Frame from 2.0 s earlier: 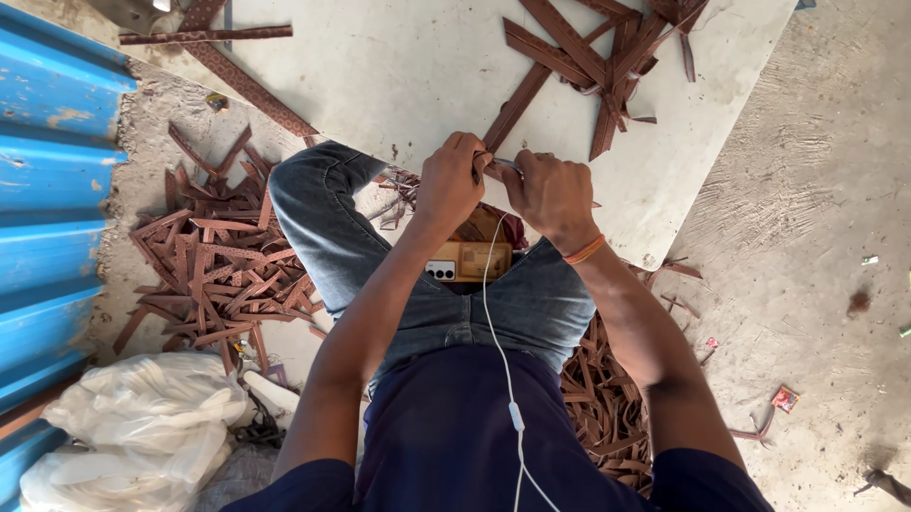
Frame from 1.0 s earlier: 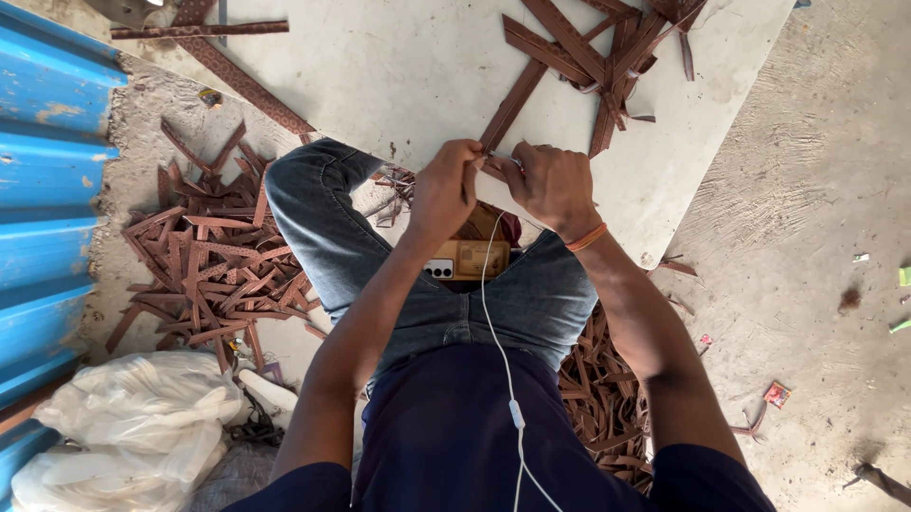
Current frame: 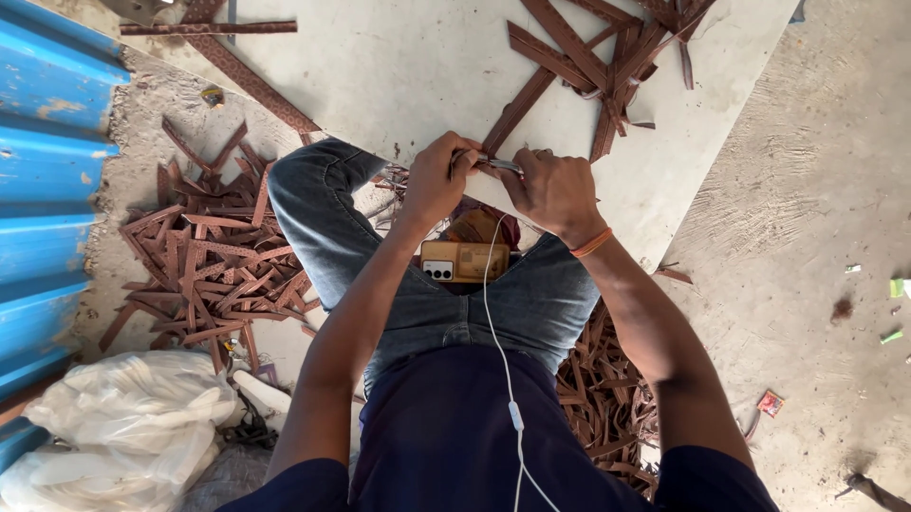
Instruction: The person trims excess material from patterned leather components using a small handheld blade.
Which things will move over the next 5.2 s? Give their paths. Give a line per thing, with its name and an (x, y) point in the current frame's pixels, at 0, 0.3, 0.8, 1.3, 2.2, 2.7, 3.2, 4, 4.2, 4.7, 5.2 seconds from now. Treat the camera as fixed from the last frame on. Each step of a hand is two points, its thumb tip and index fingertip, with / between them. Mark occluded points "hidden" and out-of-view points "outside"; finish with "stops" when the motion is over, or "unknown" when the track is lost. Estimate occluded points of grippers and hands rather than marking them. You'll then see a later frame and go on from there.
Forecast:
small metal thread snips: (507, 166) (500, 163) (505, 161) (493, 157) (492, 164) (490, 161) (492, 162) (485, 166) (484, 166) (516, 193) (346, 277)
V-shaped brown leather strap: (511, 115) (511, 115) (498, 112) (497, 110) (498, 113) (498, 114) (501, 114) (502, 119) (502, 120) (512, 132) (295, 261)
thin brown leather offcut: (455, 161) (451, 156) (456, 173) (464, 178) (443, 163) (430, 159) (438, 163) (437, 164) (437, 159) (320, 203) hidden
left hand: (472, 151)/(475, 150) (473, 150)/(476, 150) (464, 154)/(462, 152) (469, 159)/(464, 156) (458, 153)/(460, 154) (452, 149)/(457, 154) (455, 155)/(461, 157) (447, 152)/(447, 156) (440, 148)/(444, 155) (339, 187)/(352, 184) (441, 210)/(455, 202)
right hand: (502, 170)/(528, 178) (499, 168)/(524, 182) (495, 162)/(522, 168) (490, 158)/(516, 166) (486, 169)/(513, 174) (484, 165)/(514, 173) (483, 167)/(511, 175) (478, 170)/(508, 176) (477, 168)/(500, 174) (498, 197)/(520, 181) (384, 255)/(375, 235)

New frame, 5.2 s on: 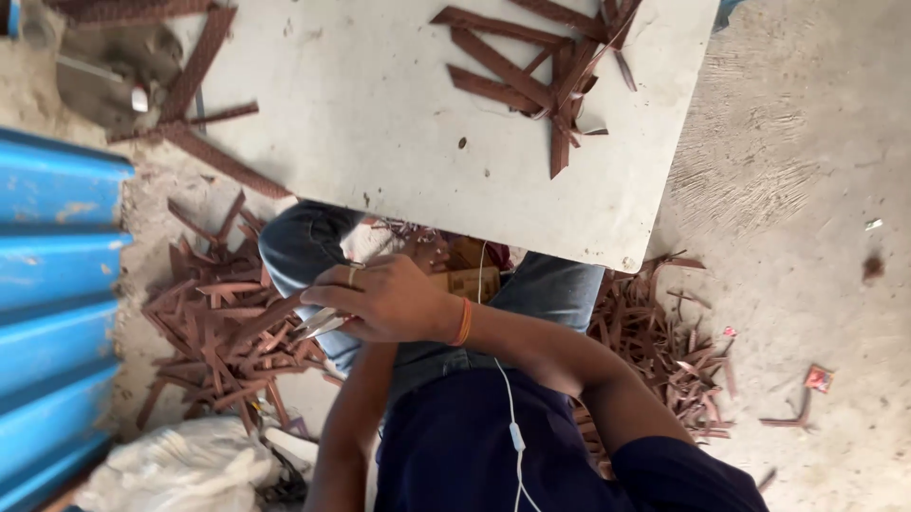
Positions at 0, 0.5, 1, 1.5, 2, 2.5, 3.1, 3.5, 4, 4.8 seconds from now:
small metal thread snips: (322, 323) (594, 191) (601, 176) (592, 178) (531, 191) (495, 155) (504, 157) (522, 153) (501, 174) (504, 198)
V-shaped brown leather strap: (501, 65) (501, 65) (503, 35) (447, 76) (439, 121) (421, 156) (449, 150) (435, 138) (432, 118) (465, 132)
left hand: (416, 241)/(430, 231) (558, 122)/(546, 109) (568, 97)/(555, 60) (505, 139)/(507, 106) (466, 196)/(474, 172) (441, 232)/(456, 201) (450, 227)/(465, 202) (463, 203)/(450, 183) (438, 194)/(450, 177) (466, 182)/(461, 177)
right hand: (357, 296)/(343, 279) (581, 168)/(574, 171) (583, 162)/(576, 168) (577, 163)/(572, 169) (527, 182)/(530, 161) (496, 156)/(496, 143) (474, 173)/(485, 160) (489, 161)/(503, 152) (472, 178)/(485, 160) (485, 199)/(501, 182)

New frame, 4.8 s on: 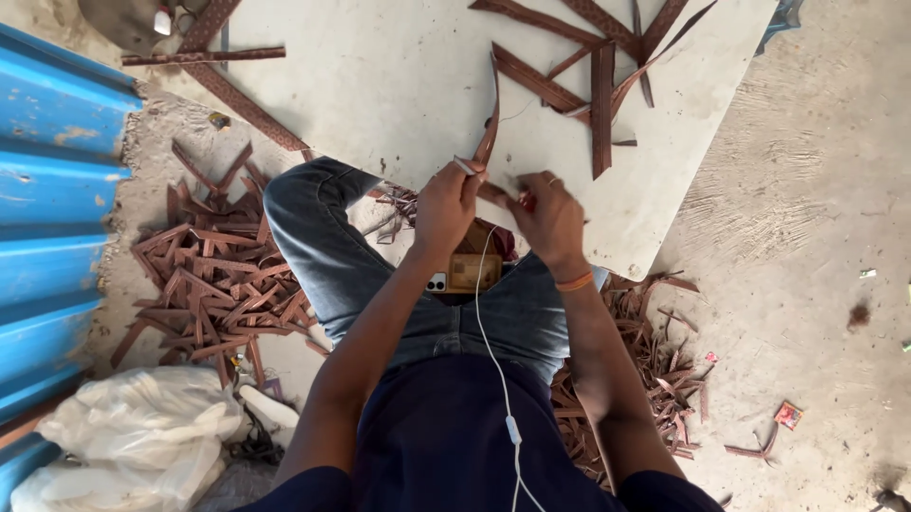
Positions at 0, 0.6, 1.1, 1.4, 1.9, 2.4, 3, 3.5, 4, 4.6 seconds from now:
small metal thread snips: (521, 196) (508, 198) (479, 208) (507, 190) (512, 192) (504, 185) (494, 182) stops
V-shaped brown leather strap: (490, 125) (494, 121) (452, 185) (503, 112) (509, 113) (509, 117) (505, 116) (506, 118) (500, 116) (496, 115)
thin brown leather offcut: (464, 165) (466, 158) (430, 204) (477, 147) (473, 148) (474, 153) (468, 147) (472, 150) (459, 154) (472, 172)
left hand: (485, 176)/(481, 170) (470, 175)/(460, 173) (448, 201)/(441, 196) (478, 167)/(466, 165) (475, 166)/(470, 167) (470, 168)/(467, 165) (468, 167)/(464, 165) (469, 169)/(464, 167) (465, 172)/(462, 172) (470, 183)/(464, 184)
right hand: (502, 195)/(519, 180) (504, 199)/(509, 183) (494, 212)/(489, 194) (510, 200)/(516, 182) (499, 195)/(518, 172) (501, 188)/(506, 176) (492, 183)/(502, 184) stops

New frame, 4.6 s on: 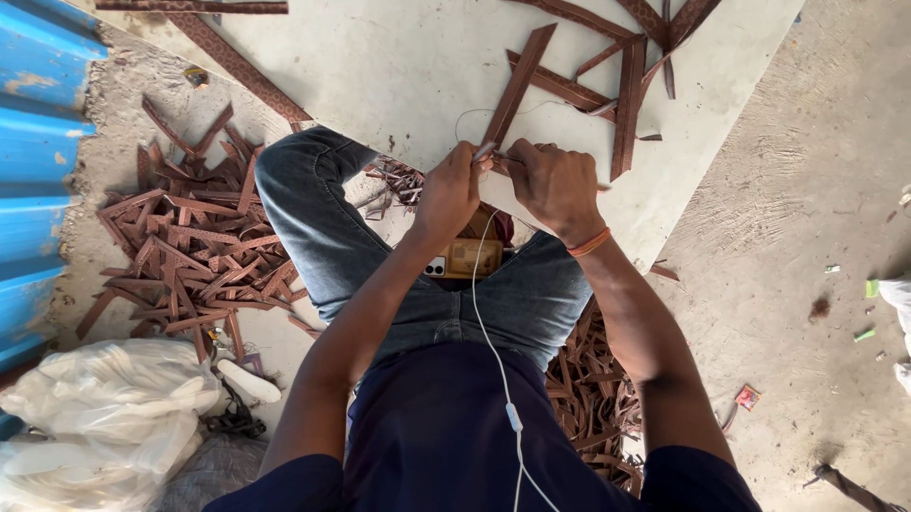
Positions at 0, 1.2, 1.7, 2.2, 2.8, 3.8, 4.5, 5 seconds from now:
V-shaped brown leather strap: (515, 91) (530, 87) (536, 96) (537, 100) (535, 98) (526, 98) stops
thin brown leather offcut: (484, 151) hidden (472, 115) (486, 123) (484, 124) (456, 128) stops
left hand: (481, 162)/(474, 162) (503, 146)/(492, 139) (486, 145)/(478, 146) (490, 150)/(479, 151) (487, 153)/(478, 153) (477, 153)/(467, 154) (476, 155)/(470, 154) (472, 159)/(464, 153)

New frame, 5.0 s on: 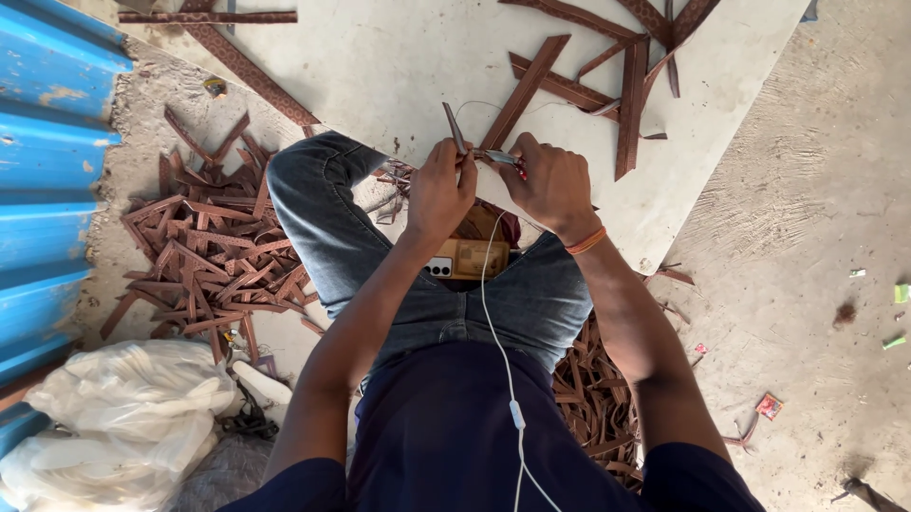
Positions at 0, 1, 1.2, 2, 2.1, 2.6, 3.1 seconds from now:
small metal thread snips: (504, 159) (498, 155) (506, 165) (574, 141) (637, 114) (621, 190) (535, 195)
V-shaped brown leather strap: (631, 105) (631, 105) (631, 105) (631, 105) (638, 76) (495, 141) (474, 160)
thin brown leather offcut: (455, 129) (428, 131) (427, 135) hidden hidden hidden hidden
left hand: (471, 158)/(464, 152) (452, 150)/(451, 145) (442, 147)/(444, 140) (426, 217)/(432, 217) (431, 225)/(435, 223) (501, 184)/(469, 124) (457, 144)/(465, 142)
right hand: (498, 162)/(522, 159) (492, 161)/(517, 162) (494, 169)/(518, 163) (551, 140)/(562, 117) (609, 117)/(641, 106) (612, 173)/(613, 161) (517, 189)/(528, 167)

